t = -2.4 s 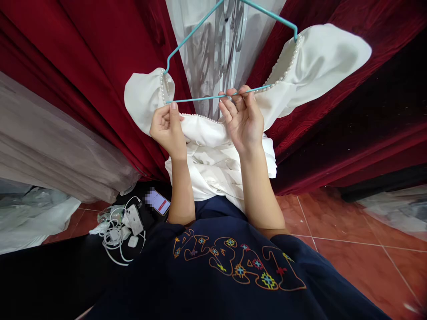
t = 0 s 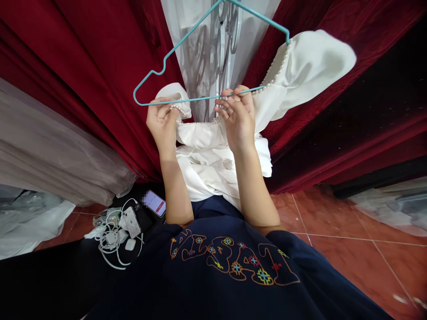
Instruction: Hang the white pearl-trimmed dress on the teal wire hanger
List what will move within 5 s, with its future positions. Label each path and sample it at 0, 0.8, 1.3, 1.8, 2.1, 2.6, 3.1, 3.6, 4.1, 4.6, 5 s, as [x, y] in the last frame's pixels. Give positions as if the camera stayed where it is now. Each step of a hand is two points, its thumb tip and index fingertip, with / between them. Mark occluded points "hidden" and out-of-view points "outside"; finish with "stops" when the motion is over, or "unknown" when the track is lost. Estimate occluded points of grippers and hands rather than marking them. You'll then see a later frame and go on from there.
teal wire hanger: [208, 98] [203, 95] [201, 95] [209, 95] [211, 94] [214, 97] [215, 96] [219, 93] [217, 94] [217, 96] [214, 97]
white pearl-trimmed dress: [210, 149] [216, 152] [216, 153] [216, 160] [215, 163] [215, 165] [214, 161] [218, 160] [219, 153] [220, 148] [217, 155]
left hand: [176, 106]/[168, 103] [188, 94]/[185, 99] [173, 97]/[169, 96] [176, 98]/[174, 97] [178, 100]/[176, 97] [167, 114]/[167, 115] [142, 63]/[142, 52] [198, 93]/[203, 97] [179, 87]/[185, 96] [180, 91]/[183, 97] [182, 92]/[186, 97]
right hand: [231, 96]/[235, 96] [255, 89]/[256, 88] [266, 67]/[268, 56] [273, 101]/[277, 95] [233, 94]/[236, 82] [243, 94]/[241, 91] [239, 96]/[235, 95] [237, 90]/[235, 90] [306, 94]/[327, 74] [325, 23]/[324, 5] [300, 60]/[294, 56]

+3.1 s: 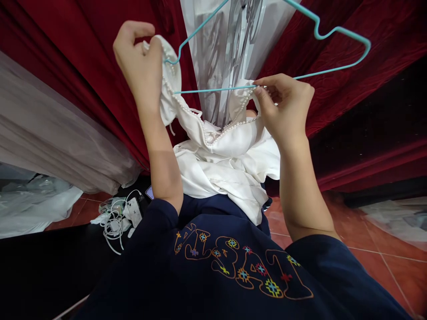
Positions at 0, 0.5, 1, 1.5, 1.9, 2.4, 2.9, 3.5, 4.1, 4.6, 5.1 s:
white pearl-trimmed dress: [222, 158] [226, 157] [228, 150] [230, 145] [226, 152] [223, 153] [221, 150] [221, 146] [224, 150] stops
left hand: [154, 49]/[155, 36] [212, 84]/[216, 89] [192, 77]/[197, 87] [192, 81]/[195, 88] [194, 83]/[198, 89] [196, 80]/[201, 87] [193, 92]/[179, 94] [135, 64]/[134, 65] [198, 90]/[197, 89] [190, 88]/[192, 88] [191, 87]/[193, 89]
right hand: [257, 90]/[252, 88] [255, 83]/[252, 83] [331, 92]/[361, 69] [372, 4]/outside [338, 48]/[332, 43] [263, 85]/[241, 85] [275, 83]/[257, 85] [272, 80]/[256, 89] [260, 82]/[256, 84] [295, 58]/[314, 38] [324, 84]/[334, 80]

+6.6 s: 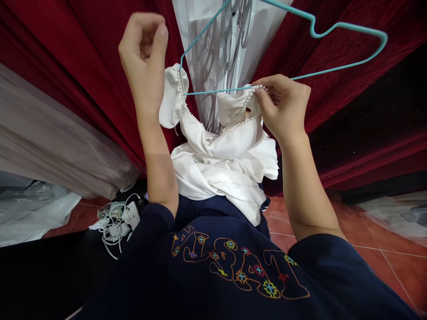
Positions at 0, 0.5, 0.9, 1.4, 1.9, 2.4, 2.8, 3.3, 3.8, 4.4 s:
teal wire hanger: [232, 90] [231, 88] [225, 91] [222, 93] [217, 96] [217, 95] [217, 95] [216, 94] [216, 89] [211, 92]
white pearl-trimmed dress: [223, 160] [226, 159] [225, 151] [223, 148] [217, 151] [218, 150] [218, 149] [216, 146] [217, 146] [217, 150]
left hand: [168, 25]/[173, 36] [194, 92]/[199, 90] [184, 89]/[185, 94] [184, 91]/[187, 95] [184, 93]/[187, 96] [189, 100]/[198, 104] [181, 105]/[168, 98] [142, 84]/[146, 77] [153, 72]/[149, 80] [185, 107]/[182, 109]
right hand: [257, 92]/[251, 89] [256, 88]/[252, 87] [328, 84]/[336, 82] [330, 17]/[342, 12] [241, 100]/[242, 91] [242, 94]/[238, 93] [239, 92]/[236, 97] [231, 85]/[237, 96] [230, 75]/[242, 88] [231, 84]/[240, 91]

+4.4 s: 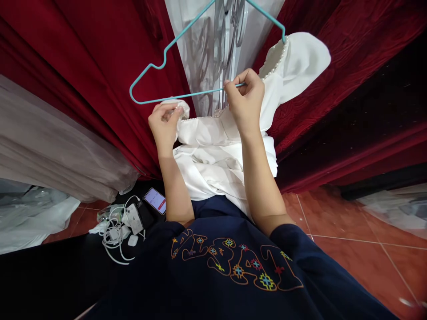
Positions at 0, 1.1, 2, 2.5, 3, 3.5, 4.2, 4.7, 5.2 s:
teal wire hanger: [207, 92] [209, 91] [220, 90] [225, 90] [224, 90] [225, 90] [225, 90] [221, 93] [220, 93]
white pearl-trimmed dress: [215, 149] [218, 150] [219, 161] [219, 161] [218, 158] [223, 158] [224, 148] stops
left hand: [181, 108]/[178, 109] [173, 80]/[185, 92] [185, 88]/[194, 95] [165, 116]/[165, 122] [167, 53]/[159, 49] [201, 87]/[211, 97] [187, 89]/[194, 93] [189, 92]/[195, 95] [189, 94]/[196, 95]
right hand: [226, 83]/[236, 90] [288, 53]/[288, 43] [242, 85]/[239, 88] [245, 90]/[244, 90] [242, 90]/[243, 92] [243, 86]/[244, 88] [347, 66]/[344, 79] unknown

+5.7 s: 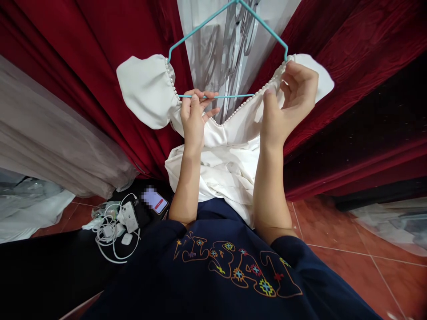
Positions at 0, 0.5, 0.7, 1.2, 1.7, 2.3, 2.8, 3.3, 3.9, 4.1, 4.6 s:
teal wire hanger: [223, 96] [222, 98] [219, 99] [221, 98] [218, 96] [224, 93] [223, 93] [226, 93] [231, 95] stops
white pearl-trimmed dress: [223, 151] [221, 153] [219, 152] [219, 148] [219, 151] [224, 149] [224, 148] [224, 163] [223, 166] [223, 167] [222, 159]
left hand: [195, 91]/[204, 97] [204, 99]/[213, 104] [186, 98]/[184, 93] [139, 79]/[141, 66] [192, 111]/[199, 104] [209, 99]/[215, 98] [199, 94]/[205, 98] [207, 95]/[209, 102] [208, 100]/[211, 100] [188, 110]/[190, 110] [143, 79]/[143, 74]
right hand: [269, 96]/[285, 71] [235, 105]/[234, 97] [232, 108]/[231, 99] [233, 101]/[230, 100] [230, 94]/[231, 99] [280, 74]/[302, 48] [332, 64]/[327, 56] [271, 94]/[271, 92] [250, 93]/[250, 90] [252, 94]/[253, 93] [252, 96]/[253, 94]

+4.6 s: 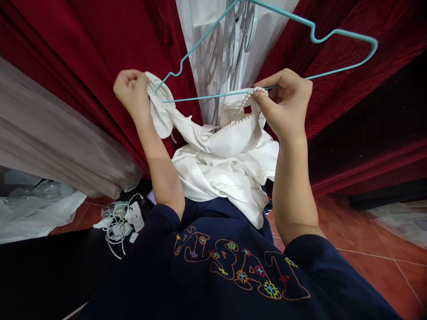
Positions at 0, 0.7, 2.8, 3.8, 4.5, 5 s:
teal wire hanger: [232, 93] [229, 94] [223, 97] stops
white pearl-trimmed dress: [224, 158] [224, 160] [224, 151] [222, 154] [220, 148] [219, 152]
left hand: [145, 83]/[144, 78] [165, 58]/[168, 53] [192, 91]/[199, 100] [198, 98]/[209, 106] [156, 75]/[163, 70] [179, 108]/[180, 105]

